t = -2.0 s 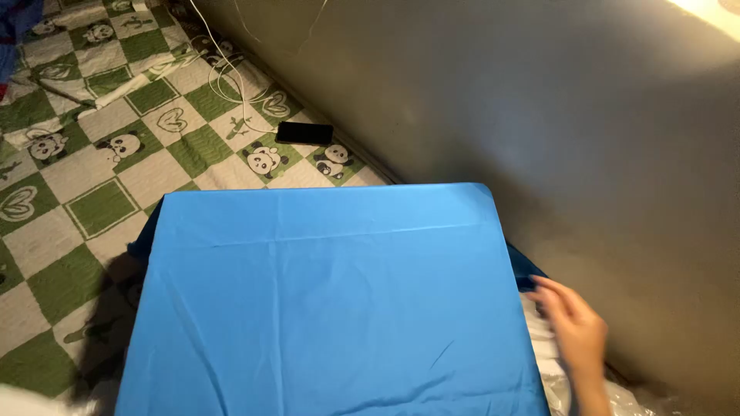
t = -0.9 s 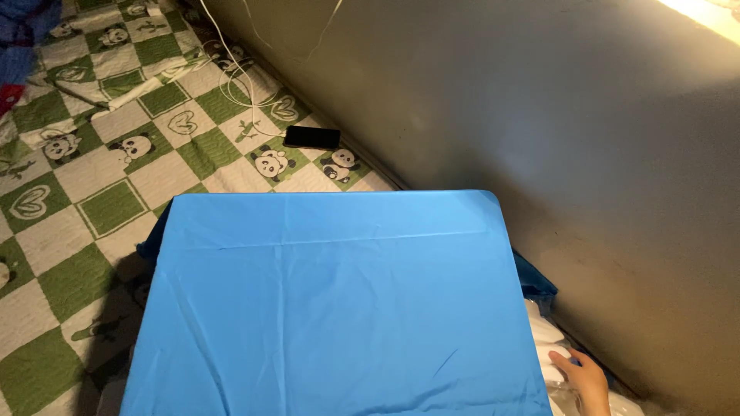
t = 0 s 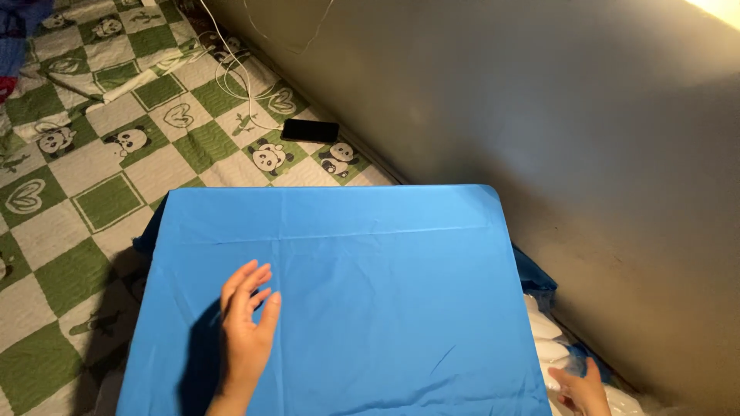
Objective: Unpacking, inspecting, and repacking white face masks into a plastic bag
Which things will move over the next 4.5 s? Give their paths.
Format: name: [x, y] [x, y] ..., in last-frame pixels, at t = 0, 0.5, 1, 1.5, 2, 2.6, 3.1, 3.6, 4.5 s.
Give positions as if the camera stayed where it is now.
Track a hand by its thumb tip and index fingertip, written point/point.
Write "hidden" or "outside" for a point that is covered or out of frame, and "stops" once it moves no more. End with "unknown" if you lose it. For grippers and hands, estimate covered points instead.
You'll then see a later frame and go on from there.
clear plastic bag: [604, 401] [665, 373] [418, 290] [394, 307] [401, 266] [242, 236] [237, 248] [231, 247] [231, 247]
bundle of white face masks: [607, 403] [674, 373] [405, 290] [392, 318] [393, 272] [449, 256] [469, 246] stops
white face mask: hidden hidden hidden hidden hidden hidden hidden [462, 245] [401, 257]
left hand: [278, 300]/[261, 269] [305, 295]/[301, 264] [365, 271]/[375, 242] [370, 285]/[374, 263] [387, 263]/[379, 254] [230, 208]/[220, 203] [259, 226]/[226, 195] [370, 280]/[366, 244] [332, 258]/[339, 244]
right hand: [554, 372]/[590, 365] [712, 372]/[699, 361] [458, 320]/[499, 246] [433, 307]/[445, 226] [420, 306]/[435, 236] [471, 255]/[474, 230] [491, 238]/[506, 224] [497, 265]/[497, 252] [432, 267]/[437, 239]

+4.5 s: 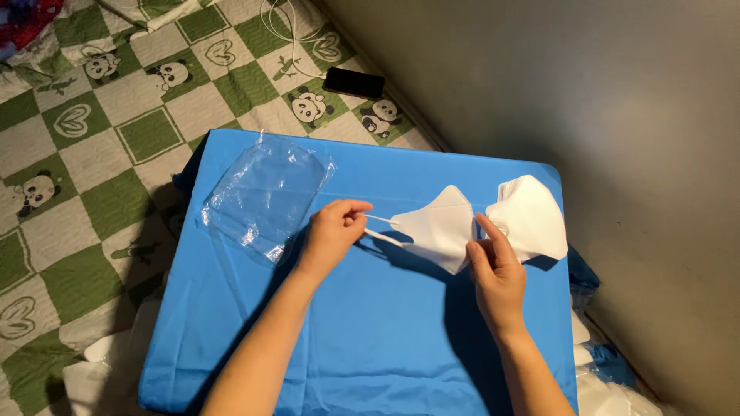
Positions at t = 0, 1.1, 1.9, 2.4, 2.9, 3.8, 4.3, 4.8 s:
white face mask: hidden hidden hidden [537, 219] [484, 251] [425, 235] stops
left hand: [365, 222]/[373, 209] [370, 239]/[371, 220] [364, 231]/[365, 218] [372, 235]/[366, 218] [382, 252]/[376, 195] [375, 236]/[380, 223] [374, 234]/[375, 222] [376, 228]/[373, 212]
right hand: [471, 244]/[480, 216] [455, 254]/[445, 230] [543, 235]/[568, 221] [571, 231]/[574, 224] [522, 273]/[522, 252] [455, 249]/[437, 232] [467, 250]/[458, 230] [536, 235]/[570, 220]

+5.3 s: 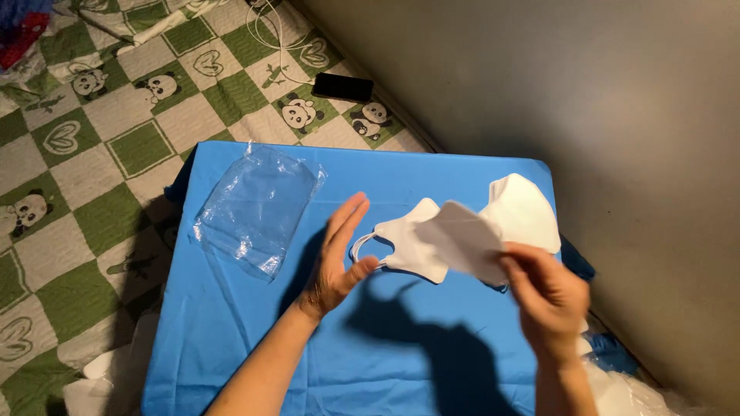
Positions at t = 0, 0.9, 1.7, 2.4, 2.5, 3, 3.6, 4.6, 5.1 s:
white face mask: [465, 242] [418, 240] [419, 240] [419, 240] [419, 240] hidden hidden hidden hidden
white face mask: hidden hidden hidden [523, 215] [523, 215] [427, 244] [419, 240] stops
left hand: [379, 260]/[370, 205] [366, 247]/[373, 233] [374, 243]/[365, 219] [364, 239]/[361, 220] [364, 238]/[360, 220] [392, 268]/[383, 216] [371, 239]/[372, 223] [366, 240]/[369, 224] [379, 246]/[372, 220]
right hand: [505, 264]/[506, 244] [451, 254]/[445, 228] [465, 256]/[467, 228] [540, 236]/[562, 223] [550, 234]/[559, 231] [468, 268]/[471, 241] [449, 258]/[449, 228] [450, 260]/[447, 233] [520, 231]/[557, 208]

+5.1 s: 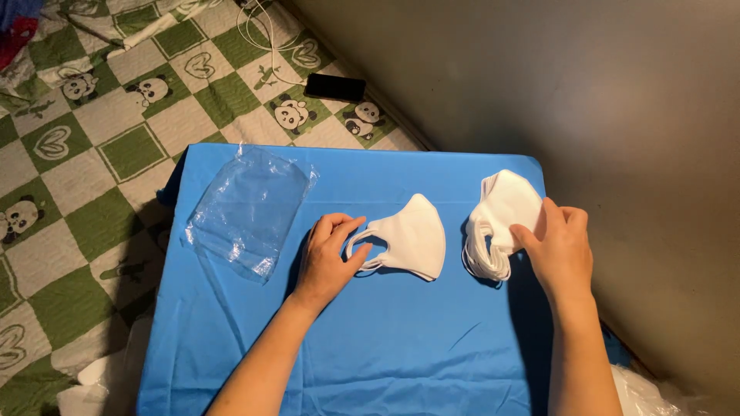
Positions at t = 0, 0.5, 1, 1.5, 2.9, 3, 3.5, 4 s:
white face mask: hidden [508, 213] [417, 236] stops
right hand: [511, 228]/[548, 205] [541, 226]/[542, 216] [455, 248]/[455, 226] [442, 247]/[437, 223] [507, 231]/[544, 208] [508, 231]/[549, 205] [524, 223]/[549, 207] [518, 221]/[544, 212]

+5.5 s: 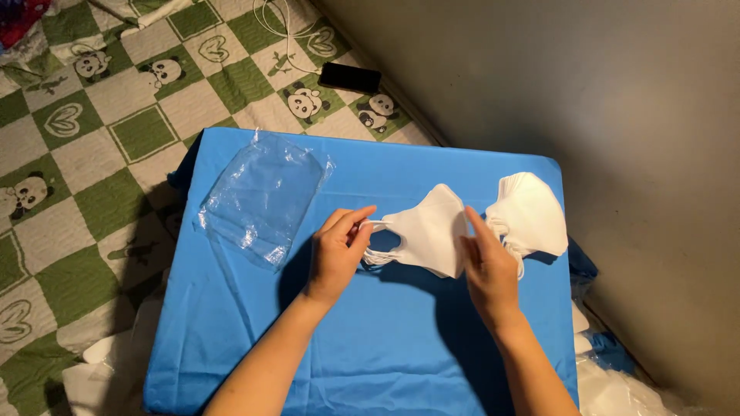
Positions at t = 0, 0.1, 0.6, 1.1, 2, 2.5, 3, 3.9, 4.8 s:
white face mask: hidden hidden hidden hidden [505, 228] [434, 230] [424, 233] stops
left hand: [372, 226]/[376, 210] [374, 229]/[378, 213] [374, 235]/[379, 224] [378, 230]/[373, 213] [385, 242]/[382, 211] [374, 226]/[377, 205] [378, 231]/[385, 218] [385, 235]/[377, 213] [391, 246]/[382, 204]
right hand: [461, 239]/[470, 207] [456, 237]/[457, 211] [456, 241]/[437, 227] [529, 231]/[558, 206] [542, 242]/[549, 228] [466, 243]/[475, 220] [453, 243]/[442, 225] [523, 228]/[569, 193] [521, 244]/[515, 233]

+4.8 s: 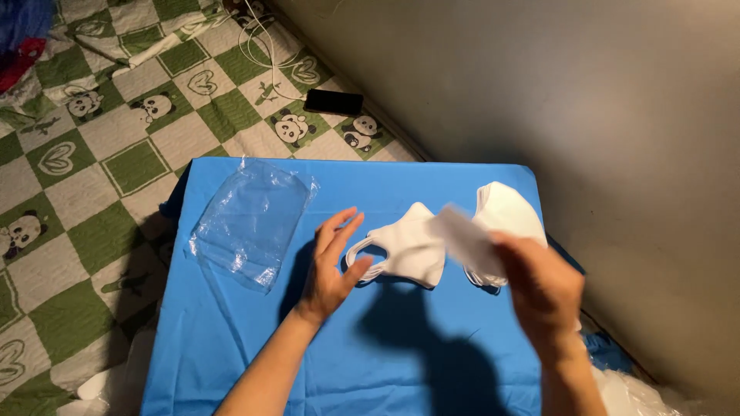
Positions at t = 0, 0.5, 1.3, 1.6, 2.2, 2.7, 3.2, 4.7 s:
white face mask: [467, 240] [412, 245] [409, 244] [409, 242] [411, 244] [411, 244] [411, 244] hidden
white face mask: hidden hidden hidden hidden hidden [507, 218] [483, 226] [408, 243]
left hand: [375, 258]/[365, 217] [367, 249]/[368, 230] [370, 254]/[364, 231] [360, 250]/[365, 236] [365, 249]/[358, 227] [366, 248]/[357, 226] [373, 254]/[361, 219] [362, 249]/[367, 234]
right hand: [496, 249]/[490, 239] [441, 256]/[447, 224] [438, 250]/[429, 231] [441, 251]/[427, 229] [507, 230]/[534, 202] [511, 234]/[537, 218] [514, 237]/[518, 233] [437, 254]/[424, 239]

